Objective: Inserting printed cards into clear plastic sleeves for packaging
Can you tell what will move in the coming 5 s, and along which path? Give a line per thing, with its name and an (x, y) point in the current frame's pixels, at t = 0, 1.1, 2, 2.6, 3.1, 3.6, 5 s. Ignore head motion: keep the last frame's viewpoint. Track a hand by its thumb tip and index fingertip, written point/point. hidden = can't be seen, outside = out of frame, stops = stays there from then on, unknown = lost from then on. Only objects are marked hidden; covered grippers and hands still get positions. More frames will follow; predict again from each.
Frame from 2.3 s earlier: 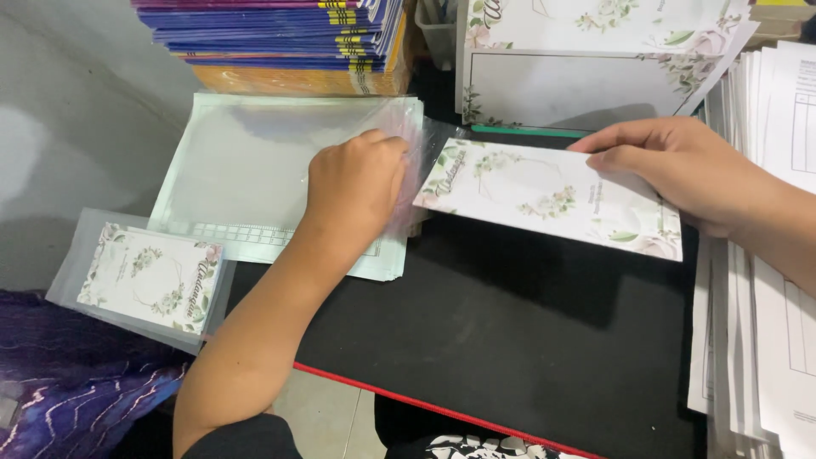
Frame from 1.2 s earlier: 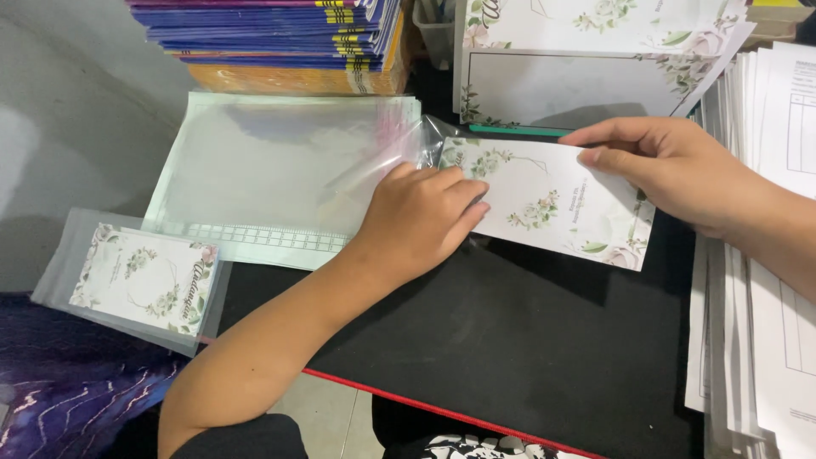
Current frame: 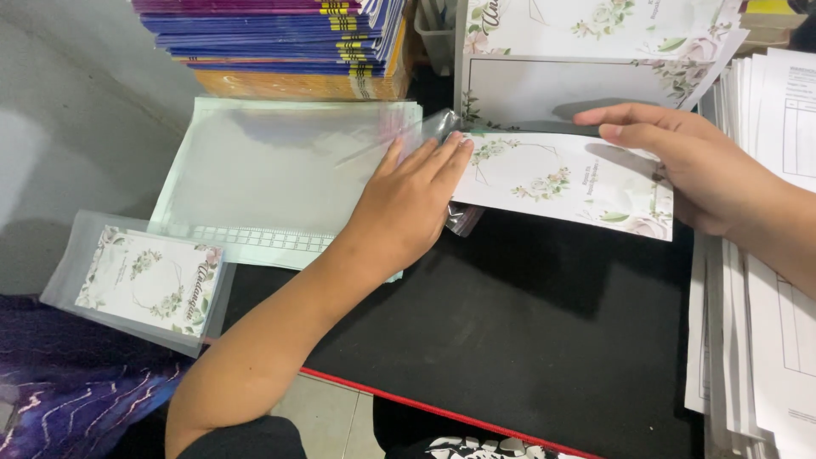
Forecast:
white floral invitation card: (548, 182) (492, 147) (508, 158) (539, 196) (529, 206) (481, 257) (453, 303)
clear plastic sleeve: (347, 172) (354, 165) (418, 181) (484, 273) (488, 274) (480, 266) (470, 284)
left hand: (431, 194)/(466, 141) (412, 171)/(436, 122) (494, 213)/(479, 126) (482, 216)/(491, 214) (486, 216)/(474, 226) (485, 206)/(484, 209) (495, 216)/(503, 214)
right hand: (606, 132)/(576, 124) (596, 140)/(624, 179) (600, 148)/(576, 117) (614, 121)/(596, 93) (598, 138)/(577, 101) (578, 205)/(544, 159) (550, 265)/(508, 211)

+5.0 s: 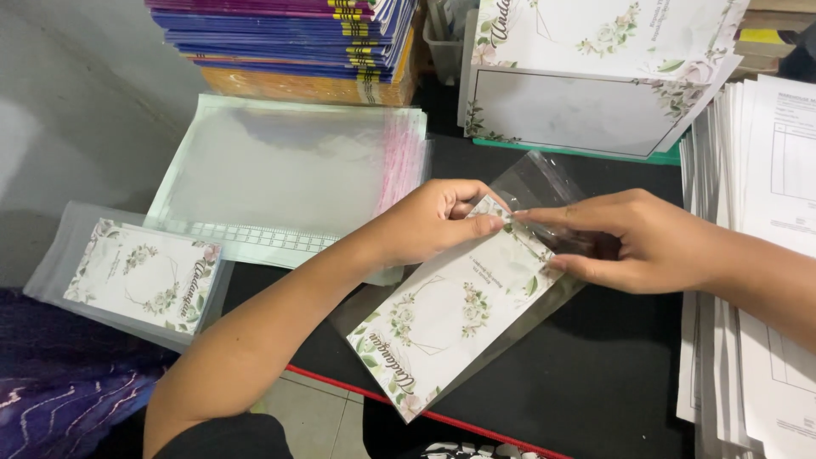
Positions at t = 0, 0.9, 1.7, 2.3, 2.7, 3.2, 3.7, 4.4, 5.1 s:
white floral invitation card: (456, 306) (480, 250) (515, 279) (549, 165) (519, 157) (514, 231) (538, 244) (553, 275) (561, 264)
clear plastic sleeve: (474, 288) (487, 227) (516, 256) (549, 156) (512, 149) (504, 207) (525, 218) (543, 275) (549, 264)
left hand: (501, 222)/(508, 221) (465, 154)/(463, 141) (491, 179)/(481, 174) (511, 222)/(521, 187) (508, 205)/(510, 179) (491, 176)/(479, 189) (486, 165)/(497, 144) (486, 186)/(508, 193) (469, 181)/(496, 143)
right hand: (554, 271)/(514, 218) (570, 213)/(538, 169) (569, 204)/(533, 173) (604, 152)/(596, 152) (574, 197)/(559, 200) (572, 208)/(548, 179) (584, 186)/(576, 184) (592, 182)/(564, 195) (598, 169)/(573, 167)

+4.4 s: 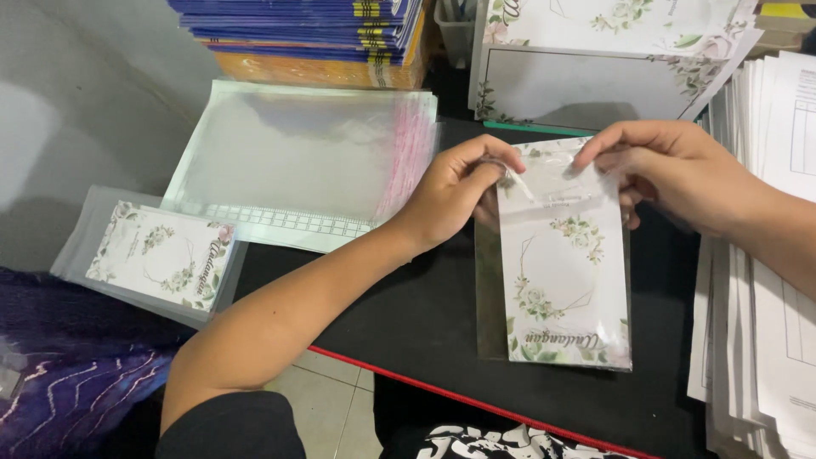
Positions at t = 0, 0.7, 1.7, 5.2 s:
white floral invitation card: (564, 252) (574, 241) (565, 247) (158, 255)
clear plastic sleeve: (553, 252) (562, 241) (554, 248) (147, 256)
left hand: (497, 162)/(520, 169) (480, 155)/(508, 119) (476, 147)/(496, 159) (107, 279)/outside
right hand: (605, 159)/(577, 173) (612, 145)/(586, 144) (623, 151)/(579, 159) (648, 144)/(635, 177)

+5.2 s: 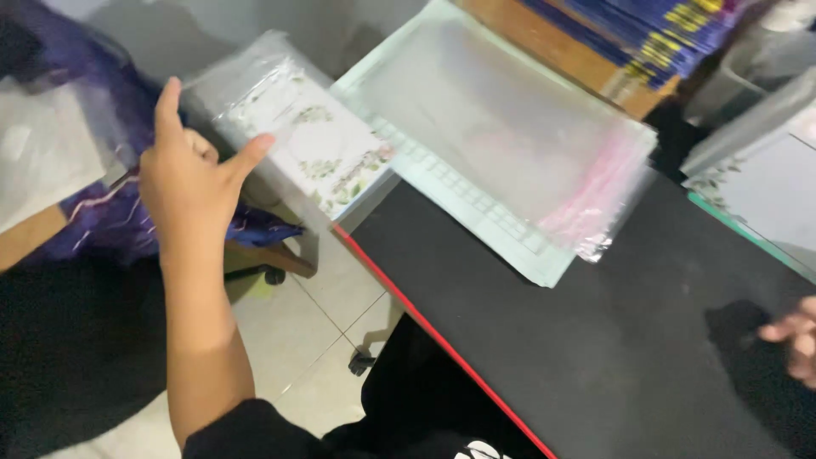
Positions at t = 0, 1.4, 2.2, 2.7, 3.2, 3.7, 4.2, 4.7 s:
left hand: (266, 140)/(168, 84) outside/(712, 458) outside outside/(715, 454) outside/(715, 456) stops
right hand: (810, 300)/(768, 320) (734, 360)/(741, 378) (736, 363)/(744, 376) stops

